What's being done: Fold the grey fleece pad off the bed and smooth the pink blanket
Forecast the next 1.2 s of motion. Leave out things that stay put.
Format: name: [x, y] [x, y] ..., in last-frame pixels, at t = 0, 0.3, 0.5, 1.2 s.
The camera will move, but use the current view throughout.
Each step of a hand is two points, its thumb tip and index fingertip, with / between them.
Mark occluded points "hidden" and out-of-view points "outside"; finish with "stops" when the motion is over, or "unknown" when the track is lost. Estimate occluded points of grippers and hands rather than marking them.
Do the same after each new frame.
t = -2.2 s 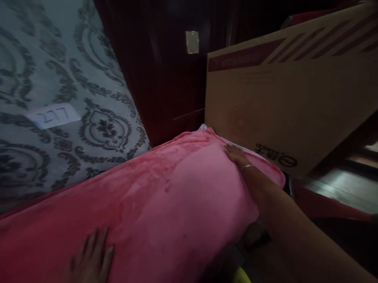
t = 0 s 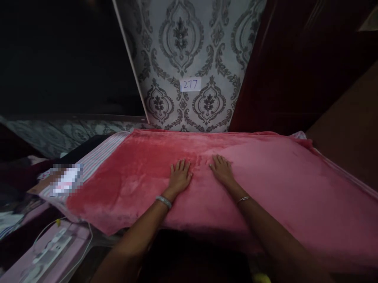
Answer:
left hand: [191, 173]/[189, 162] [194, 170]/[193, 161] [180, 171]/[179, 162] [120, 166]/[118, 160]
right hand: [211, 164]/[212, 157] [212, 166]/[213, 159] [213, 167]/[214, 160] [178, 162]/[179, 154]

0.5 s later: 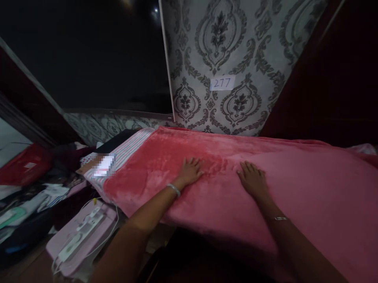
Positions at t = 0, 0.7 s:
left hand: [204, 171]/[203, 162] [147, 158]/[144, 152]
right hand: [240, 171]/[241, 164] [202, 161]/[204, 154]

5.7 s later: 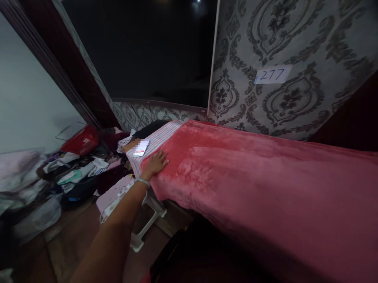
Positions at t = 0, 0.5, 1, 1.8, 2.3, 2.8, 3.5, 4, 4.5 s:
left hand: [166, 158]/[165, 150] [177, 162]/[174, 154] [215, 183]/[215, 170] unknown

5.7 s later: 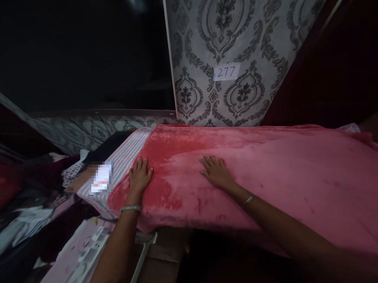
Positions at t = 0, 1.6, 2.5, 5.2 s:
left hand: [150, 168]/[145, 159] [187, 140]/[183, 134] [190, 138]/[185, 134] unknown
right hand: [201, 171]/[199, 160] [209, 145]/[207, 138] [340, 152]/[343, 150] [263, 168]/[258, 159]

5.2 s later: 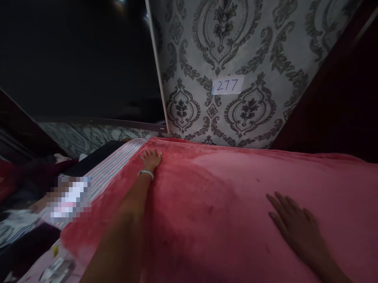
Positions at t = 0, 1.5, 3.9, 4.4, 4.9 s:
right hand: [273, 214]/[267, 197] outside unknown

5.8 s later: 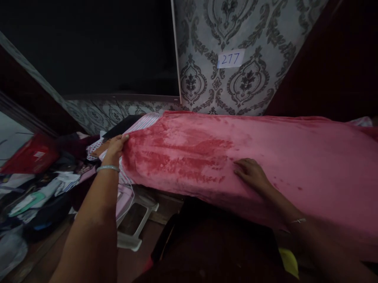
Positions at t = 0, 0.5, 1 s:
right hand: [235, 169]/[232, 164] [220, 168]/[221, 158] [213, 166]/[213, 157]

